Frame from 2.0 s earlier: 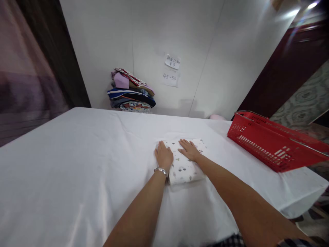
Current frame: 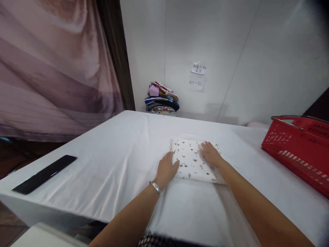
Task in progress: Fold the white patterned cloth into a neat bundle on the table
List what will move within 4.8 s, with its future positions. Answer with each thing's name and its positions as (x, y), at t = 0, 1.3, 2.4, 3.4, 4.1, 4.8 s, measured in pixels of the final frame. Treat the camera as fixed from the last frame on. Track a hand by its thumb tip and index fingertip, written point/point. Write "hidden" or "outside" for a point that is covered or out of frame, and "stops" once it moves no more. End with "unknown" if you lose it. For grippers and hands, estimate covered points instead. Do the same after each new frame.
white patterned cloth: (196, 159) (187, 156) (186, 152) (185, 155) (187, 158) (187, 159)
left hand: (178, 161)/(174, 153) (168, 146)/(162, 145) (197, 178)/(197, 169) (194, 186)/(197, 174) (181, 171)/(181, 164) (175, 146)/(169, 140)
right hand: (201, 151)/(201, 145) (217, 151)/(218, 146) (217, 165)/(212, 161) (213, 165)/(210, 157) (197, 179)/(193, 166) (191, 190)/(185, 173)

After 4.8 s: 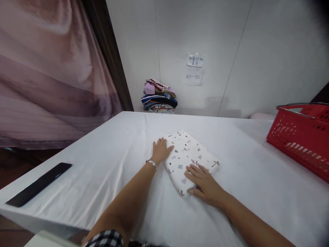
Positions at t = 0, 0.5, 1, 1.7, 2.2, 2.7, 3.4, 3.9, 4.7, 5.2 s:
right hand: (190, 193)/(184, 174) (187, 148)/(188, 140) (177, 140)/(178, 134) (198, 150)/(198, 143) (208, 156)/(209, 150) (211, 162)/(212, 155) (215, 173)/(214, 162) (206, 186)/(200, 174) (205, 184)/(200, 174) (207, 178)/(201, 174)

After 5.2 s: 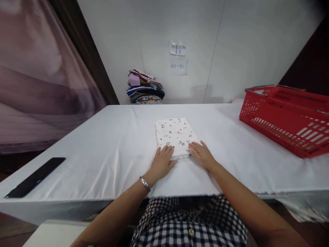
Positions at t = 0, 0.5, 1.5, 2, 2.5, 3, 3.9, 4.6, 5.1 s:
left hand: (175, 160)/(175, 149) (177, 161)/(176, 148) (174, 149)/(172, 141) (173, 142)/(170, 136) (171, 133)/(167, 128) (171, 133)/(167, 128) (170, 133)/(167, 128) (171, 127)/(167, 122) (171, 127)/(167, 122)
right hand: (191, 149)/(186, 149) (192, 149)/(186, 149) (180, 150)/(180, 141) (180, 141)/(183, 134) (185, 126)/(185, 124) (184, 121)/(185, 121) (184, 120)/(185, 120) (186, 119)/(187, 121) (171, 124)/(175, 119)

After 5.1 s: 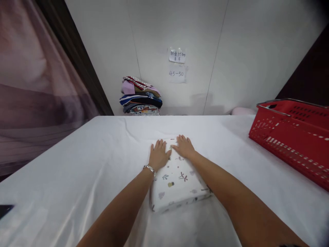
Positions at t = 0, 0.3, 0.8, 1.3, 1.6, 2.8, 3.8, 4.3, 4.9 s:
white patterned cloth: (178, 171) (178, 171) (178, 171) (178, 171) (178, 171) (175, 172) (169, 190) (174, 174) (174, 169)
left hand: (170, 150)/(166, 142) (169, 150)/(166, 142) (170, 150)/(167, 141) (170, 149)/(166, 141) (170, 150)/(166, 141) (193, 188)/(199, 172) (119, 176)/(125, 144) (151, 153)/(152, 155) (149, 155)/(144, 154)
right hand: (171, 145)/(175, 137) (175, 143)/(182, 136) (175, 151)/(181, 141) (177, 155)/(183, 145) (178, 156)/(184, 145) (207, 173)/(206, 159) (234, 170)/(231, 146) (195, 147)/(197, 141) (193, 149)/(200, 142)

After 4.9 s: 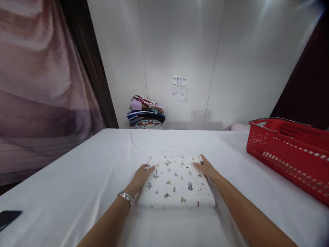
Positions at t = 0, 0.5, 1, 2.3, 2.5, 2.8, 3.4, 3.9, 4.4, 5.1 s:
left hand: (154, 166)/(149, 165) (155, 178)/(149, 171) (154, 187)/(146, 178) (168, 182)/(162, 172) (167, 174)/(160, 164) (166, 174)/(160, 165) (157, 158)/(153, 159) (156, 161)/(157, 160) (156, 158)/(155, 161) (163, 159)/(161, 161)
right hand: (195, 161)/(201, 154) (200, 174)/(203, 164) (204, 185)/(207, 171) (183, 193)/(185, 179) (184, 178)/(188, 165) (188, 175)/(191, 165) stops

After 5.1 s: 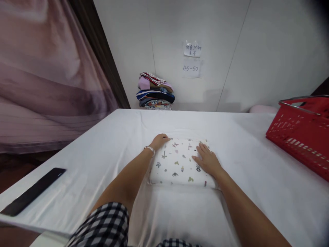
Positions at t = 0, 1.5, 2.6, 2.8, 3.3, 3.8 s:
left hand: (170, 139)/(168, 141) (183, 138)/(183, 141) stops
right hand: (194, 156)/(196, 147) (202, 142)/(203, 140) (204, 142)/(205, 140) (203, 143)/(204, 140) (203, 139)/(203, 141) (191, 147)/(192, 137)

